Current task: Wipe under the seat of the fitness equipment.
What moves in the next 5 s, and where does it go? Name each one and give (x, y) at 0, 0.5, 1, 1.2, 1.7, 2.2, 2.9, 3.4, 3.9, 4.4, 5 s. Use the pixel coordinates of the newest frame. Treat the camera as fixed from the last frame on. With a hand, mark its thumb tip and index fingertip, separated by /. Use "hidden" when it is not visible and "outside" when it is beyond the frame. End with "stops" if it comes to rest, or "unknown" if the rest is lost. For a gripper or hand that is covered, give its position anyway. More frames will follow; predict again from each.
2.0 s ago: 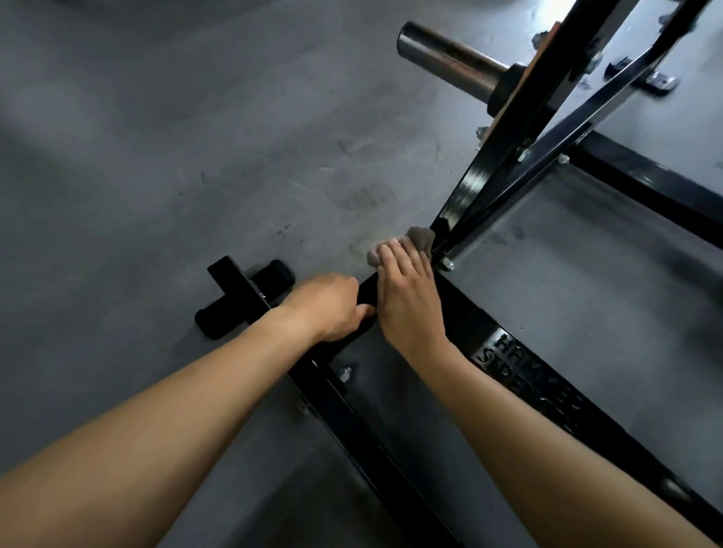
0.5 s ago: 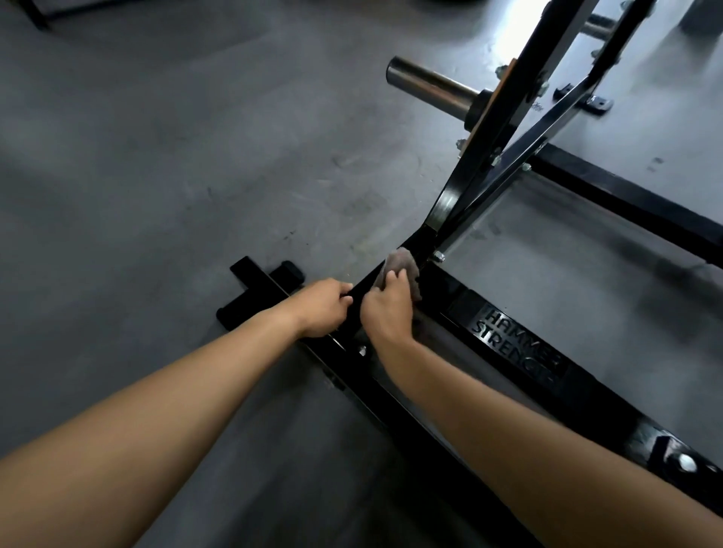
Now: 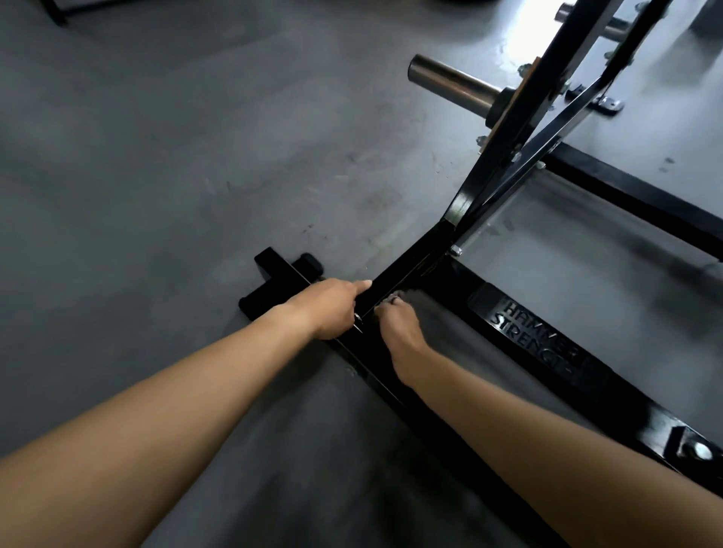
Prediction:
gray-brown cleaning cloth: (393, 297) (397, 293) (406, 287) (374, 303) (332, 287) (328, 286) (336, 301) (322, 290) (324, 290) (317, 282) (370, 291)
left hand: (347, 301)/(371, 276) (342, 304)/(371, 278) (340, 309)/(368, 278) (340, 309)/(364, 283) (293, 295)/(293, 270) (289, 302)/(286, 278) (284, 305)/(287, 260) (244, 294)/(241, 272) (236, 308)/(235, 288) (246, 309)/(246, 289) (262, 274)/(263, 271)
right hand: (375, 311)/(365, 307) (382, 303)/(374, 302) (377, 307)/(375, 301) (356, 339)/(353, 316) (335, 298)/(338, 301) (329, 296)/(340, 305) (335, 349)/(314, 322) (299, 327)/(286, 292) (280, 322)/(273, 298) (274, 309)/(256, 279) (294, 266)/(301, 276)

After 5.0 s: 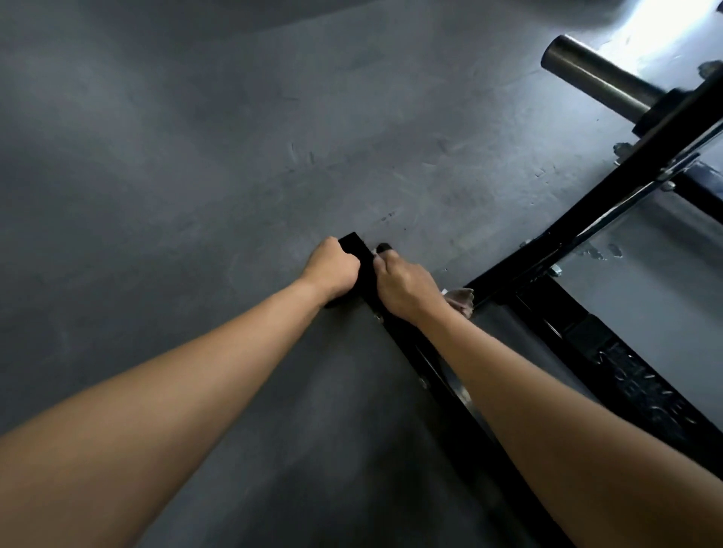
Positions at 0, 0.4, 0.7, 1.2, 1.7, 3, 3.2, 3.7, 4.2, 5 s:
gray-brown cleaning cloth: (458, 299) (463, 289) (445, 291) (406, 297) (417, 314) (444, 336) (446, 330) (431, 317) (360, 292) (353, 299)
left hand: (345, 260)/(343, 256) (369, 263)/(331, 240) (370, 262)/(330, 238) (369, 269)/(330, 239) (374, 284)/(361, 269) (379, 318)/(378, 278) (380, 320)/(378, 275) (396, 300)/(396, 284) (360, 258)/(367, 262) (329, 306)/(323, 253)
right hand: (380, 258)/(382, 269) (384, 262)/(371, 264) (381, 257)/(373, 270) (407, 276)/(391, 293) (412, 373)/(389, 356) (460, 350)/(449, 334) (460, 333)/(450, 327) (433, 277)/(422, 263) (374, 240)/(374, 252) (387, 280)/(380, 255)

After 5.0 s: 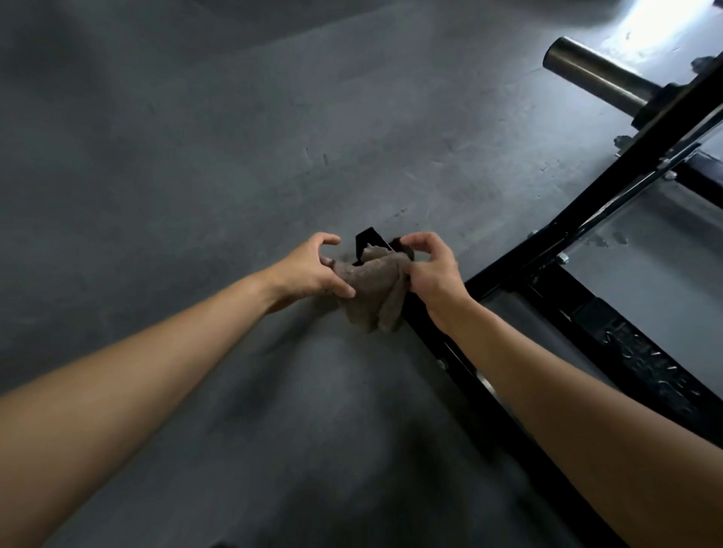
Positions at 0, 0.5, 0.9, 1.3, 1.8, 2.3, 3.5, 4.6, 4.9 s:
gray-brown cleaning cloth: (374, 287) (342, 314) (352, 268) (351, 263) (354, 273) (423, 230) (399, 245) (411, 242) (414, 241)
left hand: (353, 294)/(345, 246) (331, 279)/(333, 287) (339, 259)/(337, 253) (369, 319)/(362, 270) (376, 320)/(363, 291) (382, 250)/(370, 226) (387, 256)/(371, 225) (378, 259)/(370, 226) (384, 258)/(371, 226)
right hand: (405, 269)/(399, 246) (360, 314)/(362, 301) (367, 281)/(359, 277) (367, 298)/(362, 292) (373, 297)/(361, 296) (438, 234)/(447, 208) (400, 249)/(387, 253) (395, 251)/(392, 242) (388, 236)/(380, 241)

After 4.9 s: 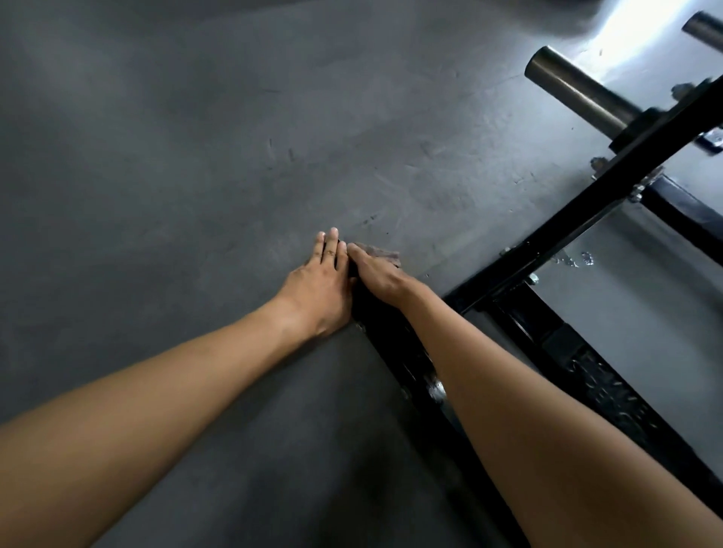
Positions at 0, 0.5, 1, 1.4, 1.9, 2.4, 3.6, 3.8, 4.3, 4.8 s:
gray-brown cleaning cloth: (382, 256) (413, 279) (476, 290) (513, 257) (547, 227) (526, 254) (540, 121) (496, 127) outside (716, 42)
left hand: (347, 274)/(335, 238) (359, 284)/(339, 250) (431, 310)/(429, 291) (484, 306)/(479, 282) (513, 285)/(506, 273) (510, 259)/(500, 246) outside/(484, 9) (452, 33)/(438, 87) outside outside
right hand: (353, 250)/(345, 253) (429, 267)/(418, 262) (463, 332)/(451, 299) (504, 287)/(508, 256) (540, 261)/(538, 221) (543, 262)/(522, 251) (515, 76)/(529, 100) (485, 81)/(493, 108) outside outside

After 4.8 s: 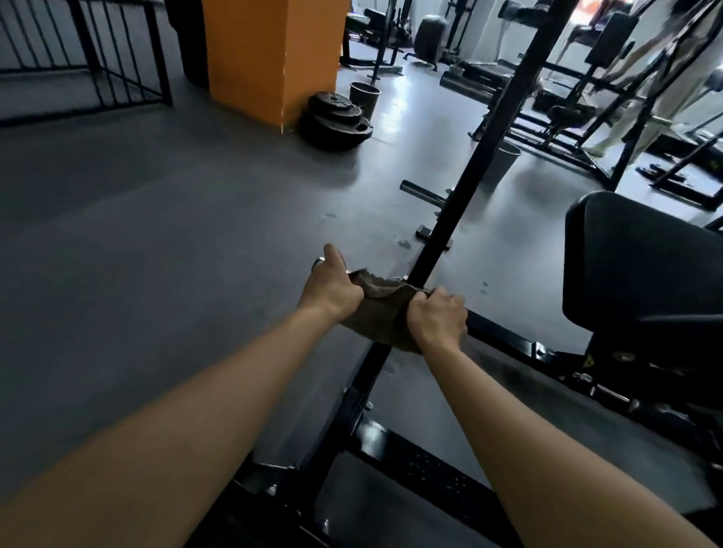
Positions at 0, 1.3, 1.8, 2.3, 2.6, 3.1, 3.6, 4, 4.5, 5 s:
gray-brown cleaning cloth: (384, 308) (438, 231) (427, 257) (425, 265) (414, 277) (401, 290) (402, 291) (384, 313) (379, 327) (387, 346)
left hand: (351, 283)/(345, 272) (442, 245)/(436, 237) (430, 268)/(421, 262) (422, 282)/(414, 268) (411, 293)/(409, 281) (405, 301)/(404, 292) (401, 304)/(400, 299) (391, 327)/(386, 322) (380, 337)/(386, 335) (385, 350)/(382, 352)
right hand: (429, 290)/(434, 298) (449, 232)/(457, 241) (442, 252)/(447, 253) (438, 267)/(442, 263) (427, 288)/(429, 282) (417, 299)/(419, 302) (412, 305)/(418, 305) (396, 320)/(401, 322) (390, 328)/(391, 334) (406, 345)/(407, 345)

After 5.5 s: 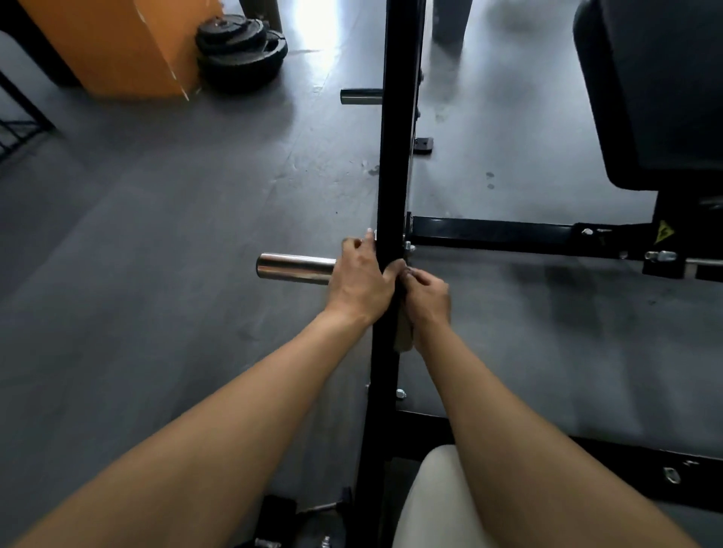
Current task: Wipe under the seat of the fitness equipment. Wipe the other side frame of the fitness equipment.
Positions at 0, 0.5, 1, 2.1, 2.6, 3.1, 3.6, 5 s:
gray-brown cleaning cloth: (404, 311) (404, 284) (416, 256) (310, 174) outside hidden hidden hidden
left hand: (399, 261)/(373, 240) (399, 252)/(379, 246) (397, 253)/(385, 244) (314, 160)/(317, 162) outside unknown
right hand: (402, 276)/(394, 274) (404, 265)/(396, 258) (419, 245)/(413, 239) (334, 101)/(323, 106) outside unknown

